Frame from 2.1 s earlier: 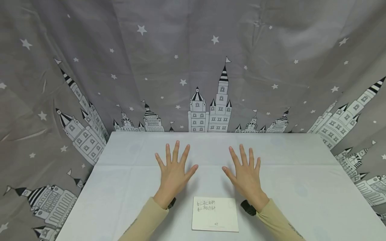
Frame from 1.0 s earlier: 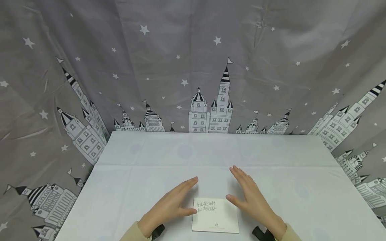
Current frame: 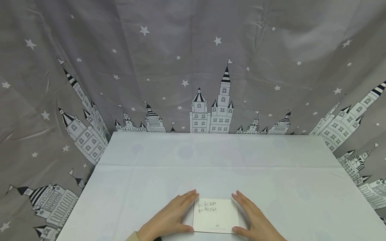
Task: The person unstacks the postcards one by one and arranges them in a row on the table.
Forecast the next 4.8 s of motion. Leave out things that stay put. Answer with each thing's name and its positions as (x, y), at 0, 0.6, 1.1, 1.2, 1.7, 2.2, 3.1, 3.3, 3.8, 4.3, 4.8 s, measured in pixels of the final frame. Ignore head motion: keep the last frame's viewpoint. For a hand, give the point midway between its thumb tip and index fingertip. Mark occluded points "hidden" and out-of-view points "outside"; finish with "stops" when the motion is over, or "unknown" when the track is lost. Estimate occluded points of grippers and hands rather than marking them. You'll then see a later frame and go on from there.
white postcard with handwriting: (216, 216) (216, 215) (216, 216) (216, 216) (215, 213) (212, 206) (193, 179) (190, 174) (183, 165) (178, 158) (177, 156)
right hand: (223, 211) (223, 216) (223, 217) (223, 217) (223, 215) (221, 208) (201, 180) (198, 175) (189, 165) (184, 158) (183, 156)

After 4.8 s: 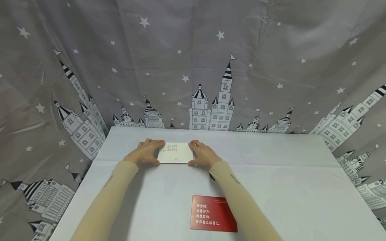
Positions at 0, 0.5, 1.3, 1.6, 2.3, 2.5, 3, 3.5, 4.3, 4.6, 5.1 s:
red postcard with four lines of text: (213, 213) (213, 213) (213, 213) (213, 213) (213, 213) (213, 213) (213, 213) (213, 213) (213, 213) (221, 220) (221, 218)
left hand: (156, 153) (155, 152) (154, 152) (157, 151) (178, 155) (181, 158) (182, 167) (183, 178) (190, 205) (192, 210) (192, 212)
right hand: (181, 153) (181, 152) (182, 153) (182, 152) (191, 156) (197, 155) (216, 163) (224, 182) (224, 210) (223, 213) (221, 215)

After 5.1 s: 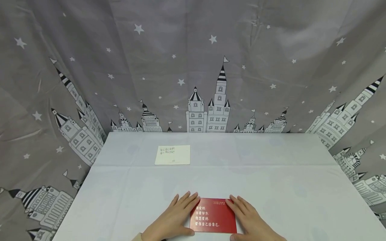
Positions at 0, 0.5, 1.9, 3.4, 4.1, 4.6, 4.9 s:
red postcard with four lines of text: (213, 215) (213, 215) (213, 214) (215, 186) (214, 177) (214, 172) (213, 168)
right hand: (219, 216) (219, 216) (221, 214) (222, 187) (221, 178) (221, 173) (220, 169)

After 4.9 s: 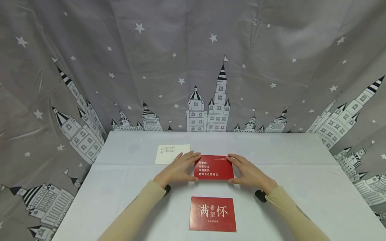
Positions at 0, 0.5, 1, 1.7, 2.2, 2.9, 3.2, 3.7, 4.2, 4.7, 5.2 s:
red postcard with four lines of text: (213, 167) (213, 161) (212, 157) (209, 154) stops
left hand: (193, 167) (193, 160) (192, 156) (190, 153) (189, 153) (189, 154) (189, 154) (189, 154) (195, 154) (192, 157) (191, 164)
right hand: (220, 168) (219, 162) (217, 157) (214, 154) (213, 153) (213, 154) (214, 154) (214, 154) (213, 154) (213, 156) (213, 163)

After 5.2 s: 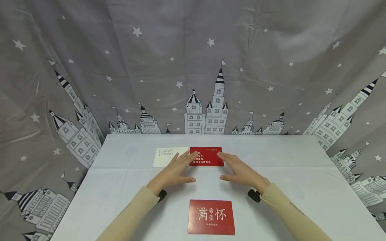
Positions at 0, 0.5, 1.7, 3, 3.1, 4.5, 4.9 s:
red postcard with large characters: (211, 217) (211, 217) (211, 217) (211, 217) (211, 217) (214, 206) (218, 201)
left hand: (189, 166) (189, 176) (190, 206) (192, 217) (192, 217) (193, 205) (196, 200)
right hand: (212, 166) (215, 174) (218, 201) (216, 218) (216, 218) (220, 206) (222, 201)

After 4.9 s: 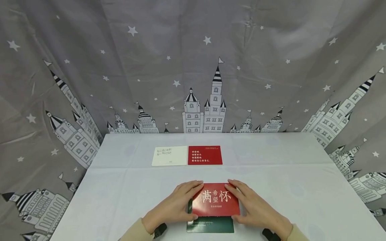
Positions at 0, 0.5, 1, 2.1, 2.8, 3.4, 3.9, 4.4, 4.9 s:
red postcard with large characters: (216, 199) (220, 195) (227, 188) (237, 172) (239, 166) (240, 160) (240, 157) stops
left hand: (194, 199) (198, 195) (205, 187) (217, 172) (220, 165) (222, 159) (222, 156) unknown
right hand: (220, 200) (223, 196) (230, 189) (238, 173) (240, 166) (241, 160) (240, 157) stops

